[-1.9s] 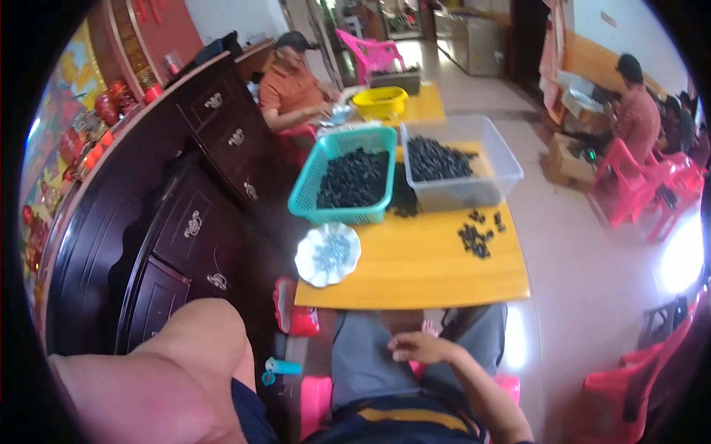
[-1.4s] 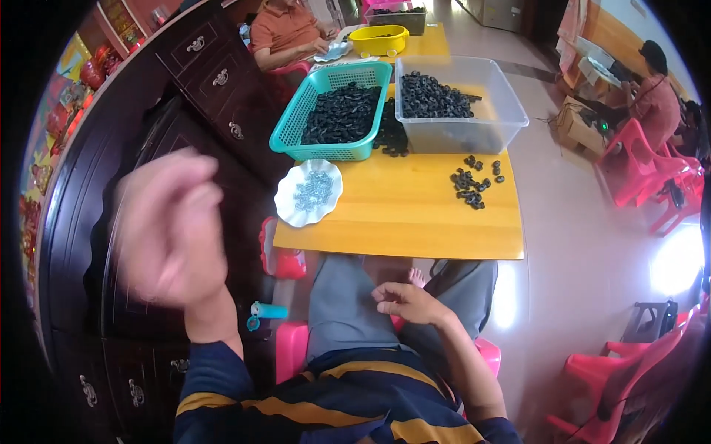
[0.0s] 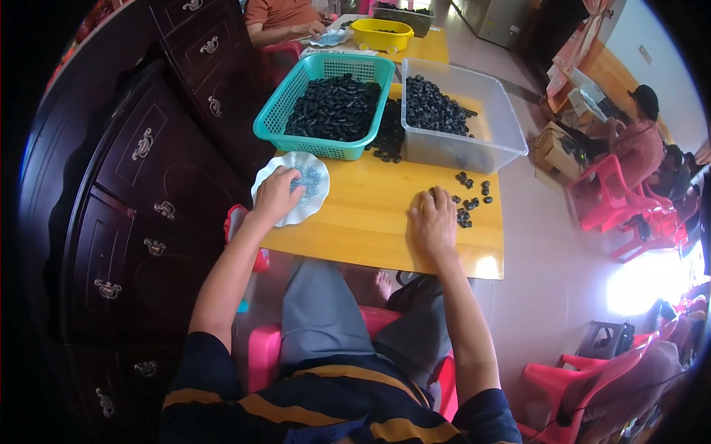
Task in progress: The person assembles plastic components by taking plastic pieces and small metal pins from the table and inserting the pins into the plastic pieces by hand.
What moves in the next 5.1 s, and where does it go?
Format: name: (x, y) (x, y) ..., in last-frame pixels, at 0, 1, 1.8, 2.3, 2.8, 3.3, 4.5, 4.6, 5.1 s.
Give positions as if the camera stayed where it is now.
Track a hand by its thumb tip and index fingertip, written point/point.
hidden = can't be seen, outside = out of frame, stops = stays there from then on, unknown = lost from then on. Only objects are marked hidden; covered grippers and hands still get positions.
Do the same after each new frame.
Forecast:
pinch of small metal pins: hidden hidden hidden hidden (374, 158) (419, 185) stops
left hand: (302, 188)/(297, 178) (298, 186)/(295, 180) (298, 174)/(294, 169) (294, 170)/(289, 167) (370, 158)/(366, 154) (400, 180)/(402, 175) (374, 181)/(374, 177) (360, 180)/(360, 176) (348, 190)/(352, 185)
right hand: (415, 210)/(426, 192) (414, 231)/(421, 210) (441, 221)/(438, 203) (438, 240)/(440, 219) (414, 270)/(412, 256) (422, 272)/(420, 259) (477, 279)/(474, 281) (467, 264)/(467, 264) (468, 250)/(468, 252)

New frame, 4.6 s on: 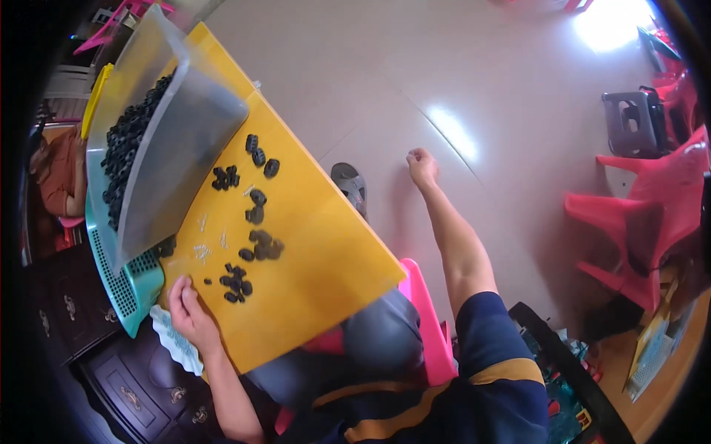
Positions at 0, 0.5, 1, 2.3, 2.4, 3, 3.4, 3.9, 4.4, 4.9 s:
black plastic wheel: hidden hidden hidden hidden hidden hidden hidden (292, 332) (282, 366) (286, 367)
left hand: (185, 289)/(184, 279) (190, 307)/(189, 297) (192, 301)/(191, 292) (265, 415)/(256, 415) (264, 411)/(257, 410) (251, 363)/(251, 360) (251, 361)/(252, 358) (262, 365)/(263, 361) (265, 380)/(264, 376) (272, 379)/(269, 373)
right hand: (410, 156)/(412, 153) (402, 133)/(405, 133) (398, 159)/(401, 156) (271, 406)/(270, 401) (270, 403)/(270, 397) (261, 276)/(250, 265) (274, 267)/(269, 257) (280, 325)/(284, 319) (288, 369)/(280, 362) (295, 359)/(286, 353)

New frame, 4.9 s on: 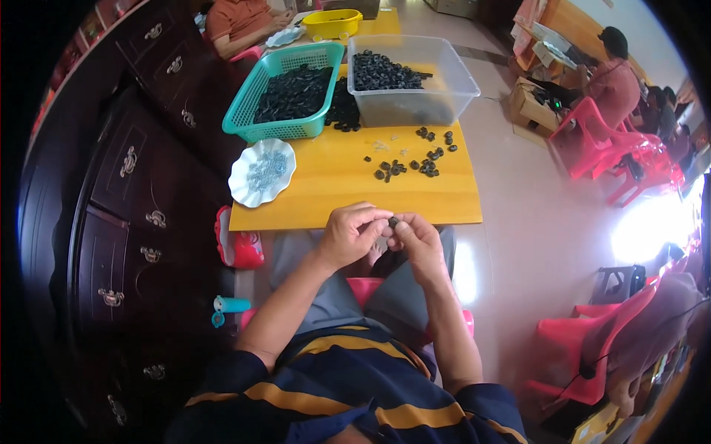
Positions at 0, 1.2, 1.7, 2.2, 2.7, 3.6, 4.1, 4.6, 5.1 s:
black plastic wheel: (393, 222) (397, 215) (393, 217) (393, 220) (384, 229) (400, 216) (336, 196) hidden hidden
small black plastic cap: (378, 174) (379, 173) (386, 205) (391, 217) (384, 228) (401, 215) (337, 196) hidden hidden
black plastic wheel: hidden hidden (382, 174) (382, 174) (382, 174) (382, 174) (382, 174) (382, 174) (385, 192)
left hand: (383, 218)/(386, 213) (379, 191)/(379, 187) (379, 202)/(381, 200) (384, 213)/(387, 211) (379, 222)/(383, 222) (398, 221)/(405, 205) (335, 204)/(341, 192) (364, 178)/(364, 162) (379, 197)/(378, 189)
right hand: (400, 224)/(392, 220) (406, 218)/(397, 213) (401, 219)/(392, 215) (400, 220)/(392, 217) (388, 228)/(383, 227) (409, 217)/(401, 215) (413, 219)/(411, 213) (407, 220)/(403, 214) (407, 218)/(404, 212)

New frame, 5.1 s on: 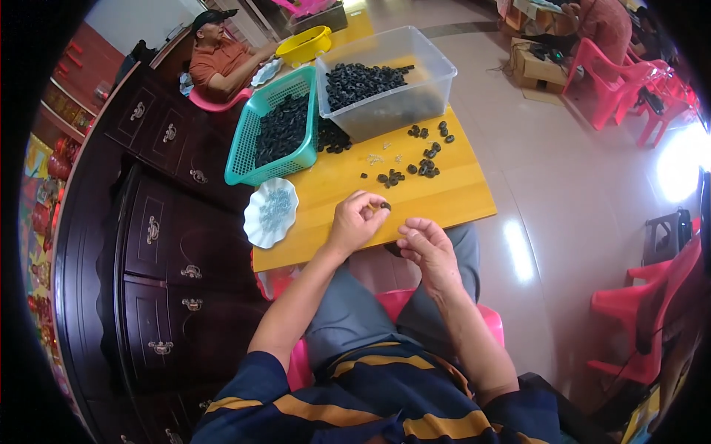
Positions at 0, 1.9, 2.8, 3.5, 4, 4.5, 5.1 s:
black plastic wheel: (386, 206) (403, 231) (391, 237) (390, 239) (388, 240) (385, 246) (385, 245)
small black plastic cap: (363, 175) (363, 175) (363, 175) (364, 179) (375, 227) (382, 245) (384, 245)
small metal pin: hidden (386, 216) (392, 234) hidden hidden hidden hidden
left hand: (383, 212)/(380, 203) (380, 214)/(384, 210) (373, 220)/(380, 208) (363, 183)/(361, 181) (372, 230)/(371, 224) (376, 244)/(382, 238) (376, 244)/(380, 239)
right hand: (411, 230)/(408, 223) (406, 234)/(402, 225) (397, 239)/(393, 232) (396, 241)/(390, 235) (395, 241)/(391, 235) (391, 244)/(387, 239) (391, 246)/(388, 241)

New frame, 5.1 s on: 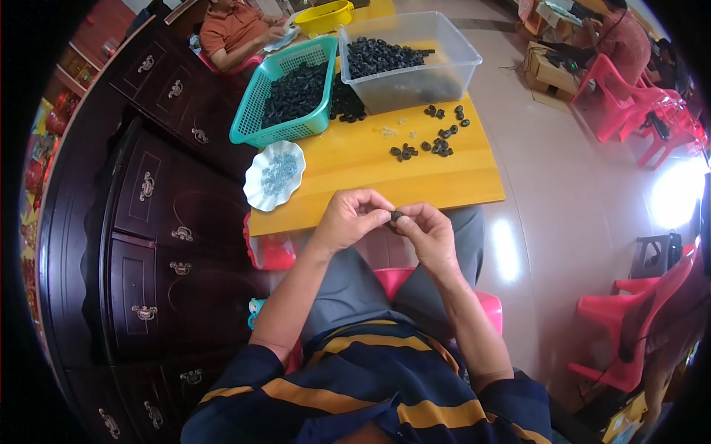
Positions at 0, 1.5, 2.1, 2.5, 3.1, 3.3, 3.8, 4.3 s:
black plastic wheel: hidden hidden hidden hidden (396, 152) (396, 152) (381, 162) (404, 209)
left hand: (387, 214)/(392, 209) (400, 218)/(403, 199) (401, 222)/(405, 201) (382, 222)/(385, 214) (345, 144)/(349, 129) (385, 159)/(390, 141) (378, 168)/(381, 162) (398, 213)/(403, 203)
right hand: (401, 218)/(398, 213) (416, 209)/(406, 209) (410, 212)/(403, 212) (394, 221)/(386, 225) (393, 229)/(387, 222) (392, 229)/(387, 222) (398, 223)/(394, 216) (411, 210)/(410, 210)

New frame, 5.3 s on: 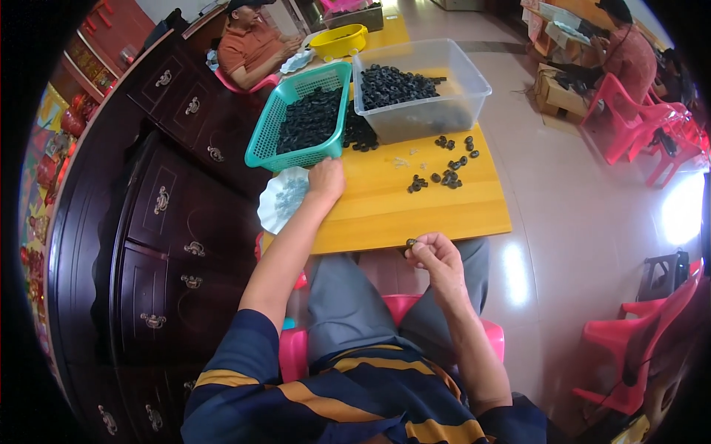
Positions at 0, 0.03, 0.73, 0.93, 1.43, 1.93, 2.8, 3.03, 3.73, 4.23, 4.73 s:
black plastic wheel: (410, 242) (410, 242) (408, 244) (409, 244) (410, 242) (413, 241) (415, 239) (415, 239) (406, 243) (389, 254) (385, 257)
small metal pin: hidden hidden hidden hidden (377, 195) (403, 233) (415, 237) hidden hidden hidden hidden
small black plastic cap: hidden hidden hidden hidden hidden hidden (411, 189) (412, 185) (384, 229) (382, 253) (383, 257)
left hand: (340, 171)/(335, 168) (339, 171)/(335, 168) (361, 163)/(361, 162) (365, 165)/(367, 161) (374, 196)/(375, 194) (397, 233)/(401, 229) (407, 201)/(406, 188) (411, 191)/(411, 180) (383, 229)/(383, 229) (376, 252)/(377, 245) (374, 255)/(374, 253)
right hand: (418, 244)/(418, 243) (417, 245)/(418, 243) (415, 246)/(415, 244) (416, 245)/(415, 243) (415, 245)/(414, 243) (419, 243)/(416, 236) (421, 242)/(418, 236) (421, 241)/(418, 234) (413, 245)/(409, 240) (397, 253)/(393, 247) (393, 254)/(391, 249)

